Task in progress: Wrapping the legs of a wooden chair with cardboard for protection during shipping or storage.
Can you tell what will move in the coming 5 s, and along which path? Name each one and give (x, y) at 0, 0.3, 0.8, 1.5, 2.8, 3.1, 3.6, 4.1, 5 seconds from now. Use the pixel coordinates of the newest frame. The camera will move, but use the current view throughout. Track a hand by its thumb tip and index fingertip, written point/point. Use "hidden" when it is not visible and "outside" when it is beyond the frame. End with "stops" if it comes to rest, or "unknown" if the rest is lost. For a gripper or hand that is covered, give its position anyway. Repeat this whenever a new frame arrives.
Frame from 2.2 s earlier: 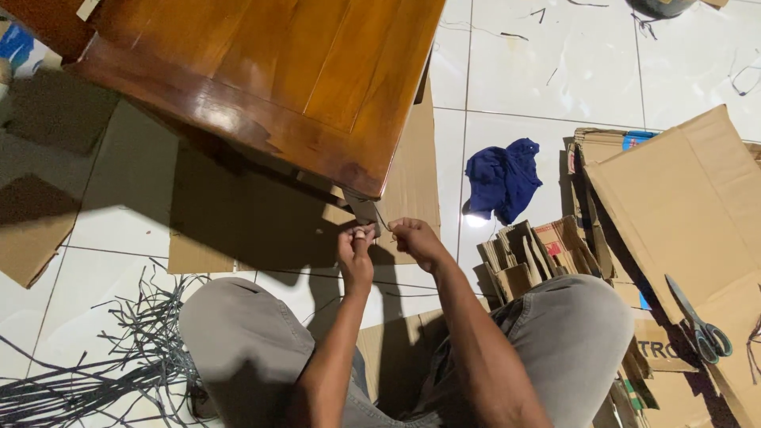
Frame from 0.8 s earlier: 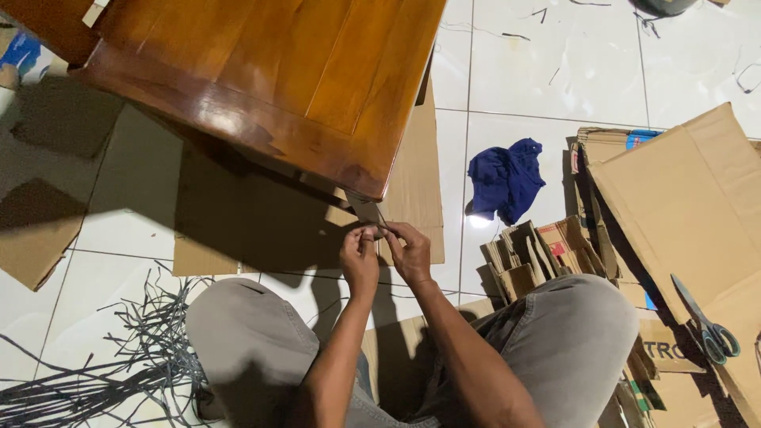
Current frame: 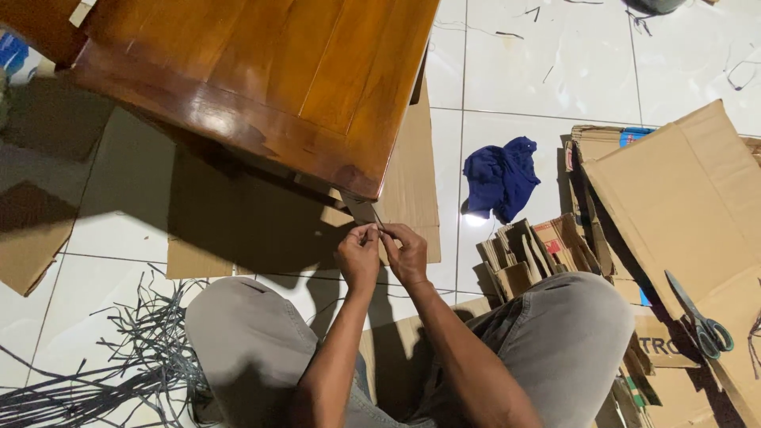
black tie string: (378, 220) (377, 219) (379, 221) (379, 219) (376, 220) (378, 218) (375, 215) (373, 218) (384, 239)
left hand: (375, 230)/(375, 230) (373, 231)/(374, 230) (372, 229)/(374, 232) (366, 233)/(376, 230) (375, 234)/(375, 231) (375, 230)/(374, 230) (369, 229)/(369, 232) (367, 227)/(368, 233) (366, 250)/(365, 248)
right hand: (383, 233)/(377, 227) (382, 231)/(379, 225) (380, 228)/(383, 227) (380, 231)/(379, 227) (382, 224)/(380, 230) (384, 226)/(383, 231) (395, 219)/(395, 218) (398, 222)/(399, 222) (385, 273)/(384, 270)

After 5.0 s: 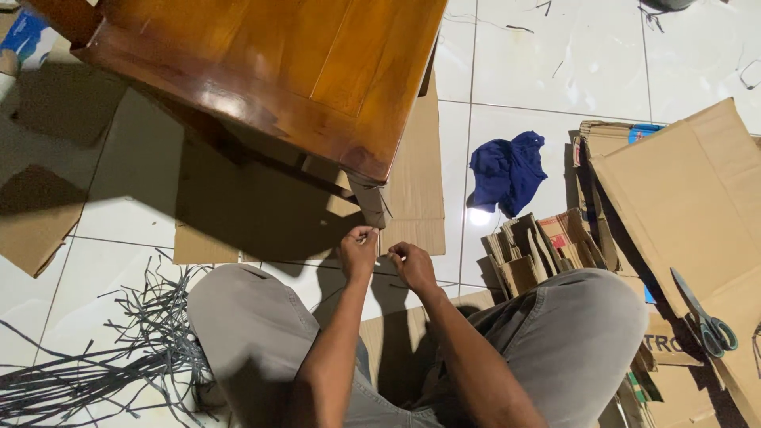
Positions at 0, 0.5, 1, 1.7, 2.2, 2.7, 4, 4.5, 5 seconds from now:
black tie string: hidden hidden hidden hidden hidden hidden (424, 263) (462, 262) (459, 242)
left hand: (374, 232)/(373, 231) (354, 253)/(356, 248) (327, 301)/(327, 293) (332, 320)/(313, 299) (342, 309)/(323, 298) (320, 300)/(301, 288) (424, 302)/(423, 284) (462, 255)/(461, 256) (437, 238)/(434, 231)
right hand: (391, 255)/(391, 253) (391, 270)/(388, 267) (370, 292)/(365, 288) (361, 343)/(359, 332) (377, 308)/(366, 301) (367, 300)/(362, 295) (427, 253)/(424, 255) (468, 263)/(467, 269) (481, 258)/(482, 269)

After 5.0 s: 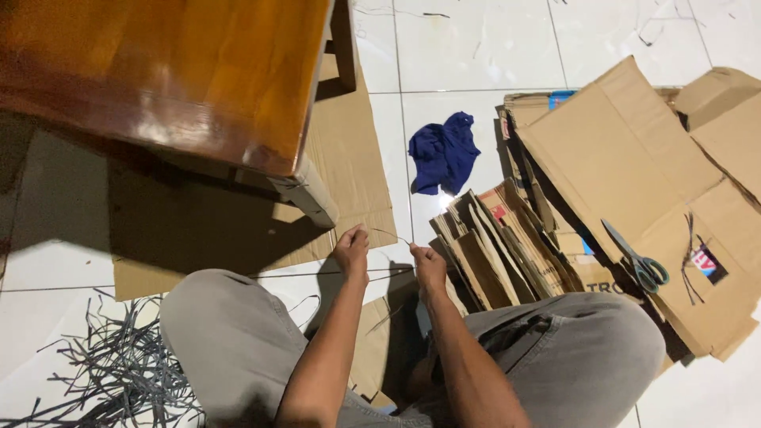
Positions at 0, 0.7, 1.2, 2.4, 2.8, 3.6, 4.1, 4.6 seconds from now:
black tie string: (388, 233) (364, 200) (348, 214) stops
left hand: (365, 232)/(363, 226) (346, 218)/(342, 232) (301, 206)/(309, 196) (314, 234)/(311, 243) (337, 228)/(336, 227) (349, 228)/(346, 229) (342, 238)/(340, 233) (346, 232)/(344, 228)
right hand: (410, 245)/(413, 255) (372, 205)/(372, 209) (350, 194)/(348, 197) (358, 209)/(356, 207) (350, 227)/(350, 230) (360, 237)/(355, 233) (342, 220)/(341, 215) (352, 223)/(350, 221)

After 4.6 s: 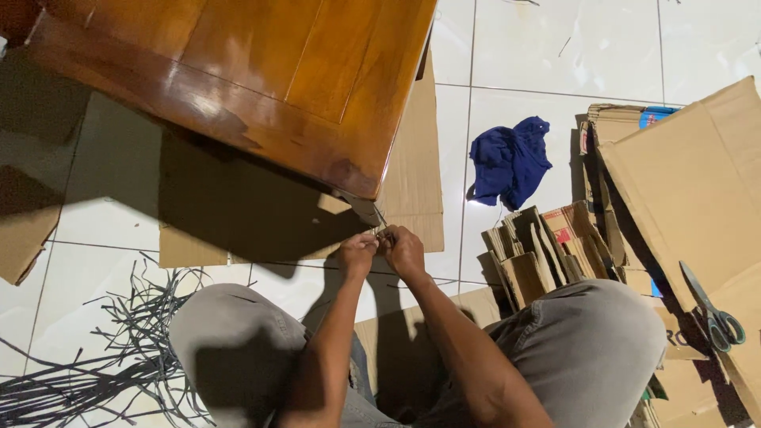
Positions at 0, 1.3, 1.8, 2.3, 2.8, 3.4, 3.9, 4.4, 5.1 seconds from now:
left hand: (377, 243)/(375, 238) (369, 231)/(375, 235) (372, 230)/(376, 226) (375, 242)/(373, 235) (363, 241)/(360, 248) (360, 243)/(359, 249) (376, 249)/(377, 251) (384, 245)/(383, 247) (374, 232)/(376, 238)

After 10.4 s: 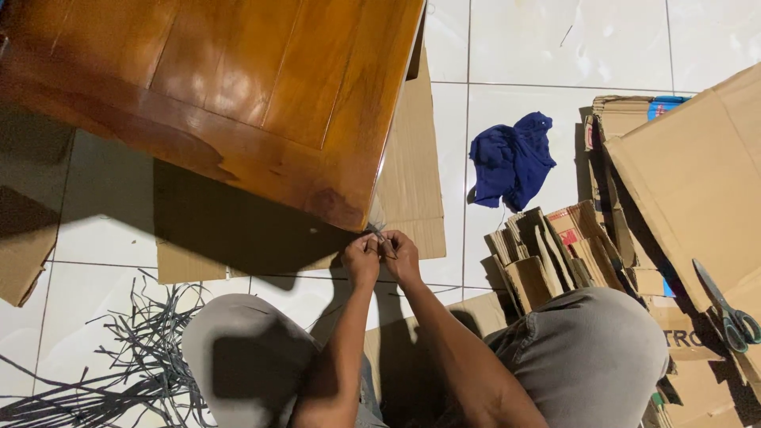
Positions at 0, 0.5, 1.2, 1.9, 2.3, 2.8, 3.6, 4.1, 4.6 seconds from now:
right hand: (379, 238)/(378, 240) (379, 239)/(379, 239) (379, 241)/(379, 242) (391, 235)/(392, 236) (394, 233)/(392, 236) (398, 235)/(396, 237) (391, 242)/(392, 244) (390, 246)/(392, 249) (392, 249)/(393, 251)

